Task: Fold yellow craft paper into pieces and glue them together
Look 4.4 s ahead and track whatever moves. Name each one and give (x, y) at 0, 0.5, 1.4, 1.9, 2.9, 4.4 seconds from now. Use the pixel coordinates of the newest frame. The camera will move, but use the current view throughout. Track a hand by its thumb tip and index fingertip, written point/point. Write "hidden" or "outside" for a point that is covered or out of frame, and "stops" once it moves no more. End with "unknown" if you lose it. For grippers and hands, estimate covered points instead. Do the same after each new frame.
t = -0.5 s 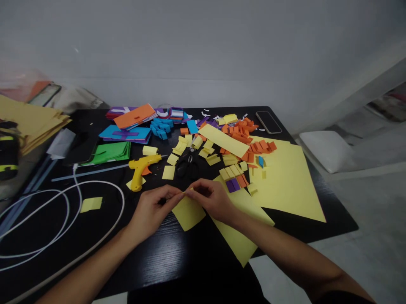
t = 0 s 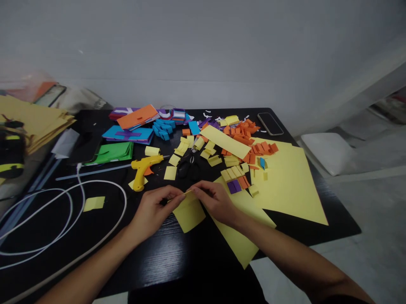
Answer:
small yellow paper rectangle: (189, 212) (190, 213) (190, 209) (190, 207) (187, 208) (183, 190)
left hand: (185, 196)/(185, 199) (185, 196)/(185, 198) (183, 194)/(184, 191) (181, 191)/(183, 196) (180, 189)/(181, 194) (178, 193)/(176, 175)
right hand: (191, 190)/(186, 195) (190, 189)/(188, 194) (188, 192)/(189, 194) (188, 191)/(188, 194) (189, 189)/(189, 192) (196, 184)/(196, 174)

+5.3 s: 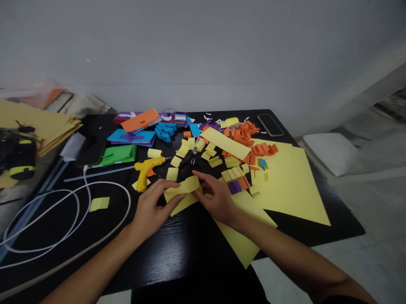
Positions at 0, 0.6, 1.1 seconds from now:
small yellow paper rectangle: (183, 193) (194, 204) (194, 203)
left hand: (181, 194)/(180, 187) (177, 207)/(188, 186) (188, 197)/(188, 187)
right hand: (193, 190)/(191, 174) (195, 187)/(195, 184) (191, 191)/(190, 187)

